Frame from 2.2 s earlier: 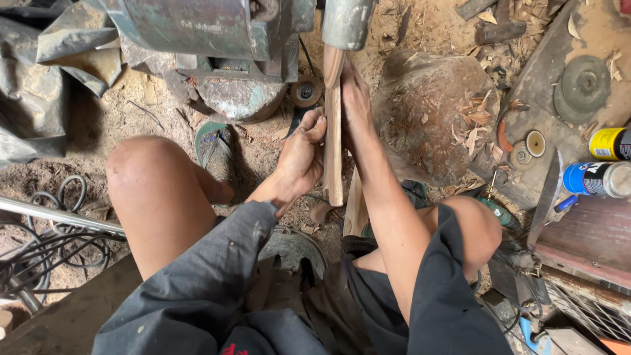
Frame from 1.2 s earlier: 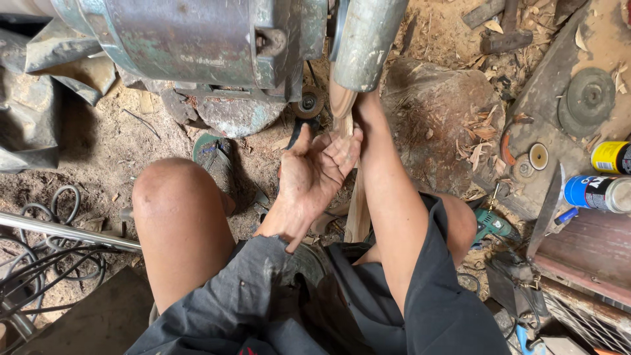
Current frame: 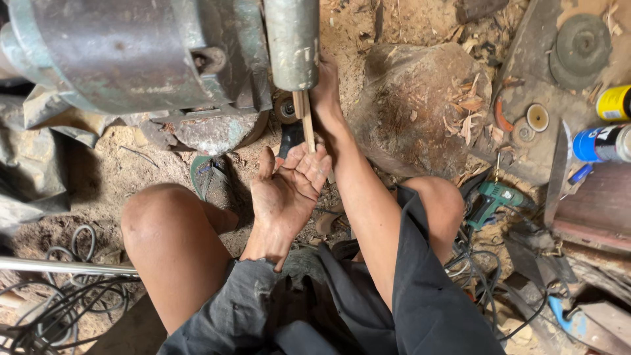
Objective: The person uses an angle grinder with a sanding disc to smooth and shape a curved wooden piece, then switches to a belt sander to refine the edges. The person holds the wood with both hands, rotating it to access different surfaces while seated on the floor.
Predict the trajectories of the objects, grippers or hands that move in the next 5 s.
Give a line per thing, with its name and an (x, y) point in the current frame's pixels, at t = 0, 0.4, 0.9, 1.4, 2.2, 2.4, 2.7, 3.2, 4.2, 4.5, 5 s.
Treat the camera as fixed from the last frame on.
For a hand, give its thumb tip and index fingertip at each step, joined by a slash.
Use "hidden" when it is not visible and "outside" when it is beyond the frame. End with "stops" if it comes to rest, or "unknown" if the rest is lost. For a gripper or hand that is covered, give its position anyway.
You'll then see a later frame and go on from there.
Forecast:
curved flat wooden piece: (307, 116) (319, 125) (313, 131) (308, 136) (312, 145) (307, 135) (312, 129) (306, 120) (296, 132) (295, 143) (349, 167)
left hand: (263, 149)/(306, 145) (247, 142)/(295, 136) (249, 140)/(301, 125) (269, 162)/(293, 164) (301, 192)/(301, 189) (283, 164)/(291, 164) (255, 139)/(285, 144) (256, 125)/(302, 117) (290, 172)/(298, 168) (292, 205)/(298, 201) (327, 266)/(326, 267)
right hand: (306, 55)/(297, 69) (318, 64)/(308, 75) (318, 59)/(311, 65) (312, 71)/(308, 68) (330, 84)/(318, 82) (319, 65)/(311, 64) (322, 52)/(312, 54) (317, 42)/(305, 43) (304, 71)/(293, 59) (302, 98)/(293, 98) (376, 137)/(335, 119)

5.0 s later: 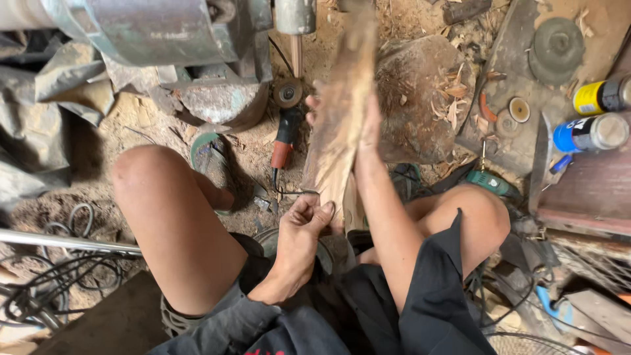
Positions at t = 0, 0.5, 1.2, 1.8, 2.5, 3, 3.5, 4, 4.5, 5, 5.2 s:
curved flat wooden piece: (345, 108) (357, 125) (304, 103) (303, 132) (310, 120) (307, 110) (337, 149) (375, 116) (359, 175) (340, 167) (334, 166)
left hand: (327, 201)/(326, 204) (324, 168)/(314, 154) (293, 103)/(311, 112) (293, 141)/(311, 155) (298, 129)/(316, 136) (295, 107)/(312, 113) (313, 168)/(311, 160) (313, 172)/(311, 167) (331, 156)/(330, 143) (325, 176)/(316, 159) (319, 174)/(319, 159)
right hand: (368, 80)/(332, 71) (390, 96)/(348, 85) (308, 50)/(300, 50) (306, 71)/(294, 80) (317, 66)/(304, 74) (306, 57)/(300, 68) (370, 94)/(348, 93) (369, 136)/(371, 114) (393, 120)/(390, 110) (368, 105)/(354, 102) (349, 94)/(337, 87)

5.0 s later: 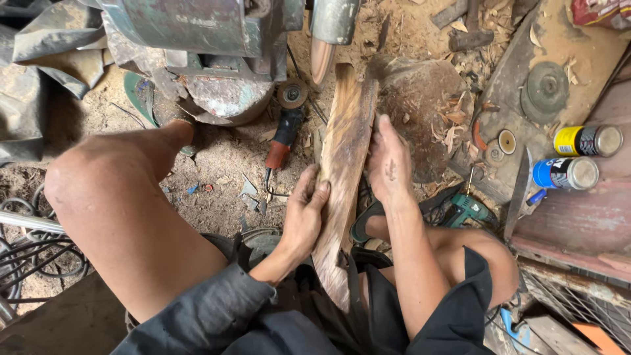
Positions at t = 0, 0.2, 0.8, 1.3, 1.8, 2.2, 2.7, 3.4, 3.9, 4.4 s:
curved flat wooden piece: (343, 177) (337, 176) (315, 142) (312, 153) (318, 147) (320, 120) (316, 129) (338, 146) (332, 131) (325, 105)
left hand: (328, 184)/(319, 165) (322, 182)/(322, 166) (309, 112)/(319, 109) (306, 138)/(316, 133) (308, 131)/(320, 122) (312, 93)/(321, 83) (311, 110)/(322, 99) (325, 157)/(313, 133) (319, 187)/(326, 178) (306, 115)/(314, 118)
right hand: (381, 120)/(365, 115) (363, 107)/(350, 96) (325, 57)/(314, 72) (329, 65)/(312, 67) (337, 57)/(319, 62) (330, 32)/(318, 42) (320, 49)/(313, 59) (370, 111)/(330, 100) (357, 95)/(328, 97) (333, 32)/(326, 31)

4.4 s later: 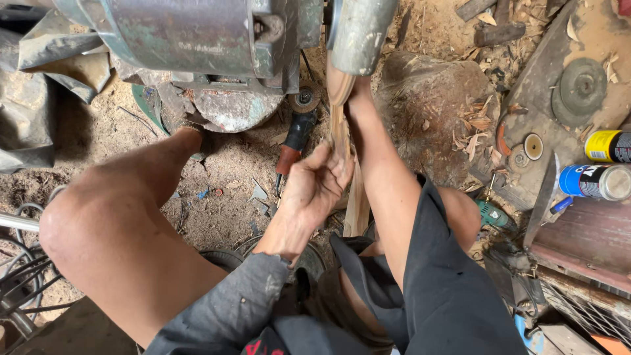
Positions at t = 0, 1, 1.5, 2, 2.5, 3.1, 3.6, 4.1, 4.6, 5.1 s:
curved flat wooden piece: (339, 123) (339, 115) (338, 112) (343, 111) (332, 113) (325, 129) (332, 176) (384, 187) (380, 167) (333, 125)
left hand: (320, 141)/(329, 145) (281, 108)/(325, 107) (282, 106)/(330, 105) (286, 114)/(329, 116) (327, 129)/(343, 131) (326, 186)/(333, 189) (328, 251)/(341, 243) (354, 274)/(354, 253) (356, 260)/(354, 239) (327, 170)/(329, 164)
right hand: (346, 40)/(338, 38) (349, 29)/(339, 23) (348, 23)/(337, 18) (346, 21)/(333, 13) (343, 28)/(327, 23) (332, 70)/(317, 69) (346, 131)/(333, 115) (411, 164)/(377, 143) (420, 146)/(380, 117) (341, 63)/(330, 68)

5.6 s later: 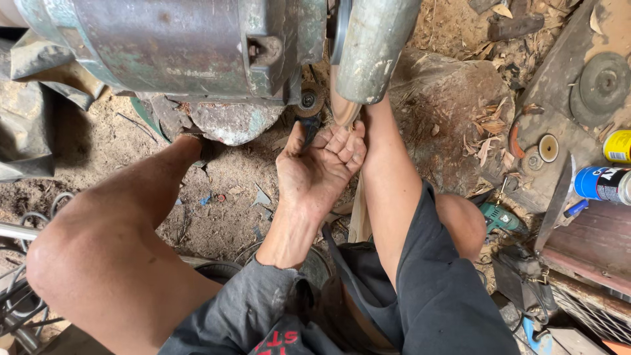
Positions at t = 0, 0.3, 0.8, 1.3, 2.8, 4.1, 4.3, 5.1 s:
curved flat wooden piece: (347, 114) (349, 116) (345, 116) (343, 114) (335, 146) (369, 207) (385, 210) (343, 220)
left hand: (300, 123)/(340, 126) (295, 119)/(341, 121) (294, 114)/(344, 116) (334, 136)/(350, 141) (331, 159)/(341, 167) (330, 260)/(316, 229) (335, 267)/(318, 234) (339, 231)/(348, 228)
right hand: (357, 29)/(348, 31) (359, 26)/(349, 30) (352, 27)/(341, 35) (355, 33)/(335, 43) (346, 62)/(331, 76) (433, 173)/(410, 146) (436, 198)/(431, 165) (369, 139)/(352, 116)

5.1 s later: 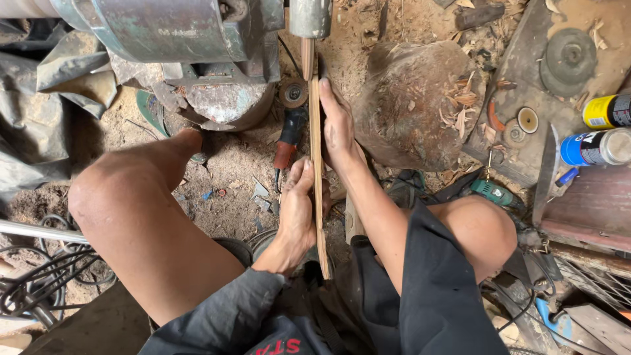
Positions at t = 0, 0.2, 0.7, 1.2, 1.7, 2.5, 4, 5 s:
curved flat wooden piece: (317, 163) (314, 135) (312, 133) (346, 129) (369, 131) (356, 172) (324, 92) (312, 95)
left hand: (310, 165)/(319, 164) (309, 133)/(315, 135) (305, 129)/(312, 127) (304, 178)/(299, 160) (335, 170)/(339, 164) (340, 155)/(350, 155) (271, 91)/(316, 79) (307, 123)/(314, 122)
right hand: (329, 87)/(318, 78) (324, 63)/(319, 55) (319, 56)/(309, 52) (403, 89)/(404, 62) (410, 155)/(416, 123) (375, 159)/(365, 149) (332, 16)/(320, 21) (315, 31)/(306, 52)

